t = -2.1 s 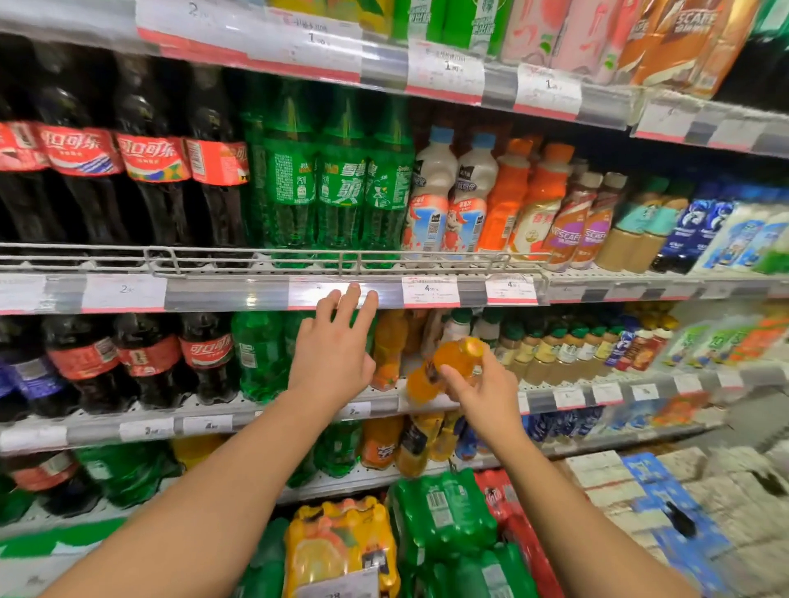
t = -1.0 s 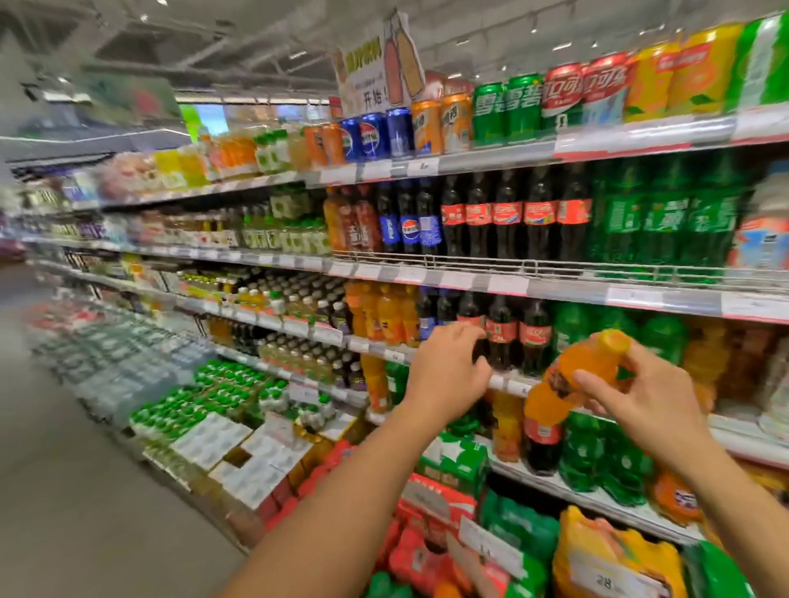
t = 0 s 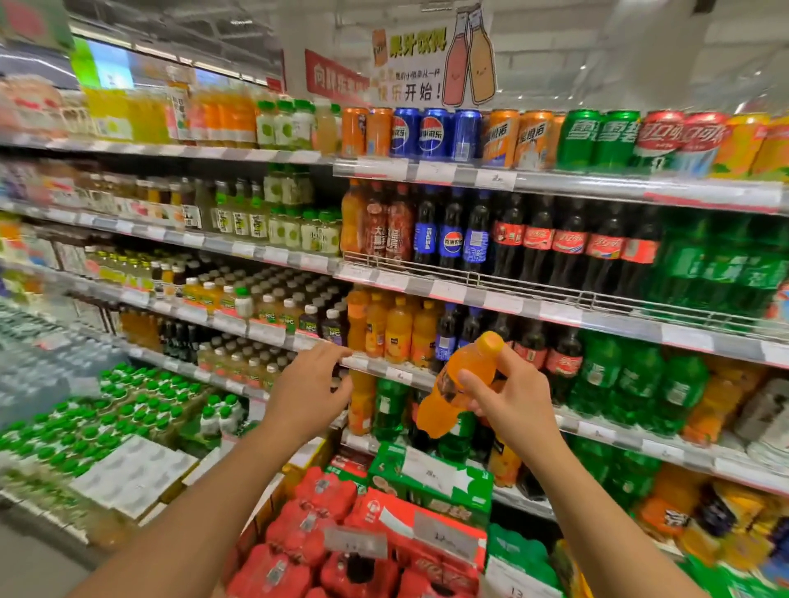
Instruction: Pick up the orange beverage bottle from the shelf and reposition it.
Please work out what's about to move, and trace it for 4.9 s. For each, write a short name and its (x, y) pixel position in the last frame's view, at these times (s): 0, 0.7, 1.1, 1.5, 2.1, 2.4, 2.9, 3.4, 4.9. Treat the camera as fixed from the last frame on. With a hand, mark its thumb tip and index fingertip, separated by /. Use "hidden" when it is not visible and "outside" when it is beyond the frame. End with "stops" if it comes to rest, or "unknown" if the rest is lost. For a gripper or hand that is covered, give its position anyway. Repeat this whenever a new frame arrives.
orange soda bottle with yellow cap: (459, 385) (404, 319) (400, 317) (386, 305) (374, 311) (364, 311) (336, 301) (342, 311) (349, 297)
orange soda bottle with yellow cap: (357, 319) (357, 319) (357, 319) (357, 319) (351, 315) (333, 315) (301, 309) (297, 318) (394, 357)
left hand: (348, 372)/(351, 349) (326, 323)/(324, 306) (350, 320)/(343, 303) (363, 302)/(349, 294) (359, 311)/(352, 299) (337, 315)/(332, 302) (304, 312)/(296, 297) (301, 320)/(294, 305) (346, 313)/(348, 311)
right hand: (459, 369)/(469, 360) (403, 311)/(410, 305) (400, 312)/(408, 308) (394, 306)/(401, 298) (388, 305)/(398, 303) (377, 307)/(383, 304) (338, 301)/(348, 292) (346, 300)/(355, 313) (373, 357)/(391, 350)

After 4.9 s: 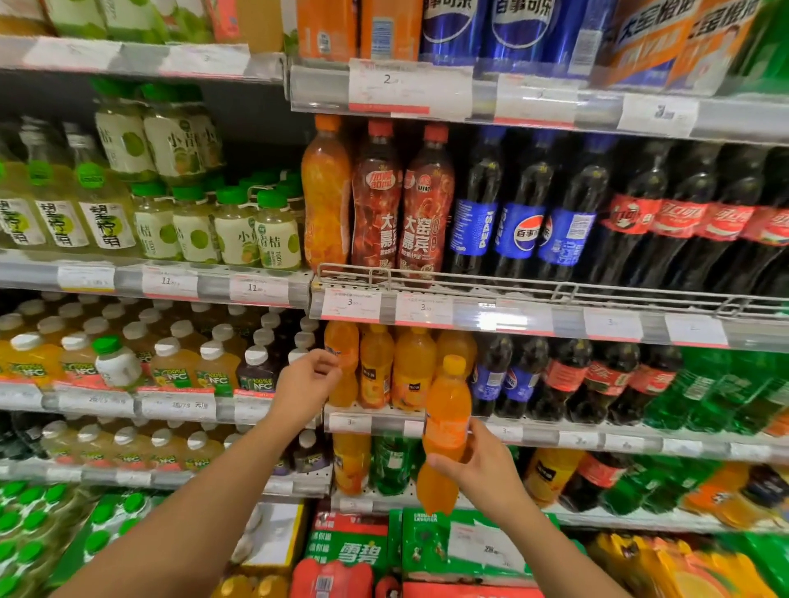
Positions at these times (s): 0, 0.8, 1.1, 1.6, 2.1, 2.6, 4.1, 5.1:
orange soda bottle with yellow cap: (445, 434) (474, 443) (460, 434) (433, 433) (479, 439) (547, 439) (564, 456) (523, 446)
orange juice bottle with black logo: (376, 366) (378, 367) (376, 379) (369, 384) (380, 368) stops
left hand: (340, 370)/(341, 365) (379, 350)/(373, 359) (388, 366)/(380, 354) (374, 377)/(367, 359) (389, 354)/(373, 346) (374, 361)/(365, 372) (369, 360)/(366, 320) (385, 351)/(372, 326)
right hand: (425, 457)/(443, 429) (456, 466)/(472, 437) (441, 454)/(459, 426) (412, 451)/(429, 424) (466, 458)/(481, 435) (535, 458)/(553, 434) (539, 477)/(561, 451) (497, 467)/(517, 437)

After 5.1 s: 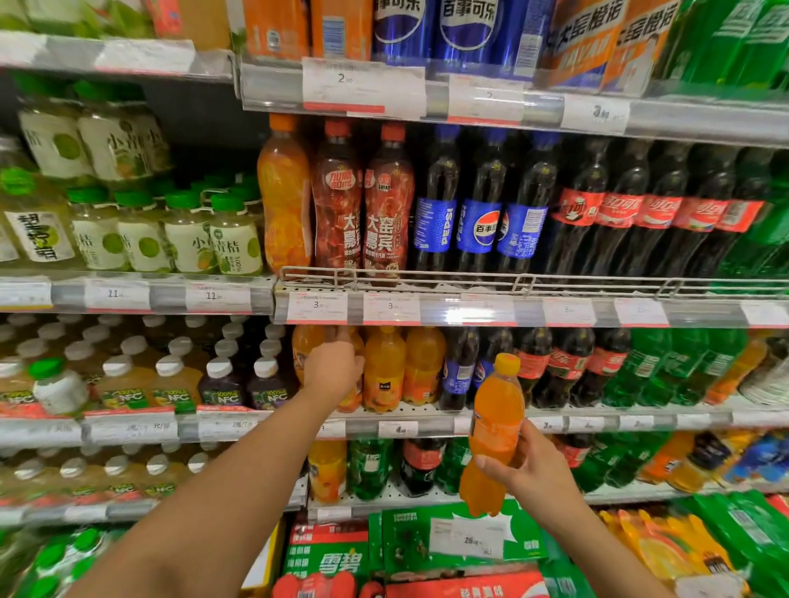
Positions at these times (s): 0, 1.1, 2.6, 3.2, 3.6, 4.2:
orange soda bottle with yellow cap: (308, 348) (308, 348) (317, 413) (499, 503) (615, 520) (760, 484)
orange soda bottle with yellow cap: (494, 434) (477, 430) (451, 436) (521, 532) (610, 550) outside
left hand: (355, 353)/(340, 329) (349, 354)/(339, 326) (341, 403)/(322, 370) (526, 501)/(507, 422) (673, 522)/(627, 433) outside/(730, 414)
right hand: (471, 456)/(488, 426) (457, 455)/(473, 426) (434, 461)/(448, 429) (493, 512)/(506, 486) (577, 529)/(582, 486) (756, 413)/(755, 415)

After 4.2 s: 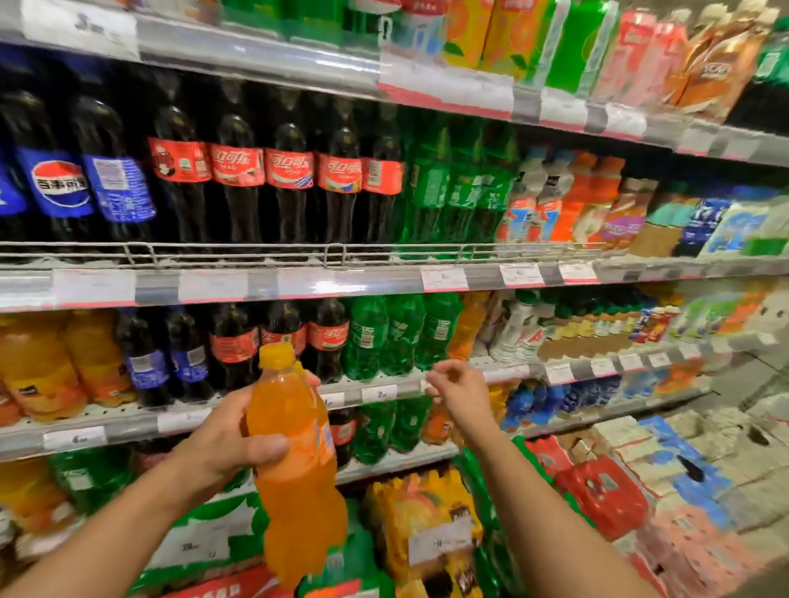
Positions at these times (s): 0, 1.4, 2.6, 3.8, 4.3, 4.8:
orange soda bottle with yellow cap: (291, 459) (275, 477) outside outside outside outside
orange soda bottle with yellow cap: (328, 475) (317, 479) outside outside outside outside
orange juice bottle with black logo: (467, 327) (471, 353) outside outside outside outside
left hand: (295, 444)/(315, 383) (276, 476)/(270, 390) outside outside outside outside
right hand: (427, 374)/(432, 375) (462, 337)/(491, 322) outside outside unknown

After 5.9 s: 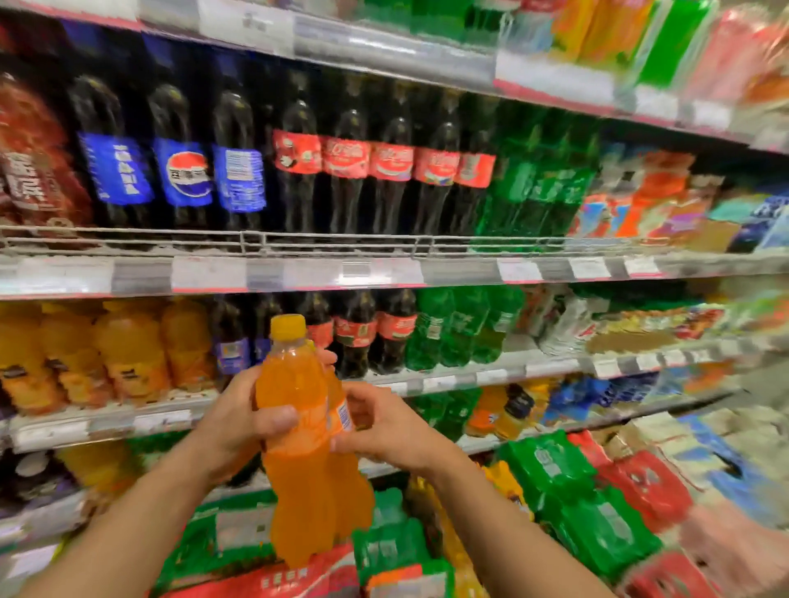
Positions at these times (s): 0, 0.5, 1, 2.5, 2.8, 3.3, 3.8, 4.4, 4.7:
orange soda bottle with yellow cap: (296, 438) (523, 401) (551, 392) (540, 318) (538, 319) (542, 322) stops
orange soda bottle with yellow cap: (345, 450) (526, 412) (602, 401) (541, 319) stops
left hand: (303, 418)/(329, 360) (576, 392)/(526, 348) (595, 378)/(562, 357) (563, 316)/(532, 302) (556, 310)/(533, 309) (555, 304)/(541, 305) (550, 296)/(549, 308) (539, 299)/(555, 304) (536, 299)/(554, 303)
right hand: (328, 441)/(323, 402) (527, 412)/(517, 383) (619, 399)/(615, 384) (556, 318)/(573, 292) (559, 312)/(567, 293) (562, 308)/(565, 300) (571, 291)/(565, 295) (567, 287)/(562, 291) (562, 293)/(573, 304)

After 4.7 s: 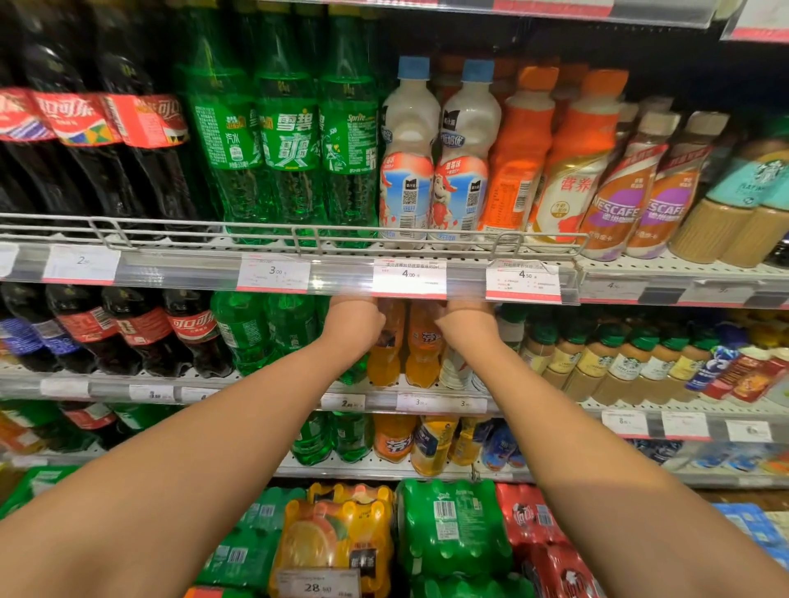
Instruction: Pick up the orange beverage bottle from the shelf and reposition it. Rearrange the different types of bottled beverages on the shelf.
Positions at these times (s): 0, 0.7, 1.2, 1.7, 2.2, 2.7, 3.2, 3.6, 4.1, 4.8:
left hand: (369, 312)/(371, 323) (380, 297)/(367, 305) (377, 320)/(373, 313) (373, 321)/(372, 315) (360, 361)/(364, 336) (81, 474)/(103, 448) unknown
right hand: (432, 307)/(442, 324) (434, 318)/(442, 330) (433, 318)/(442, 323) (435, 322)/(442, 329) (397, 352)/(409, 324) (103, 478)/(112, 448) outside unknown

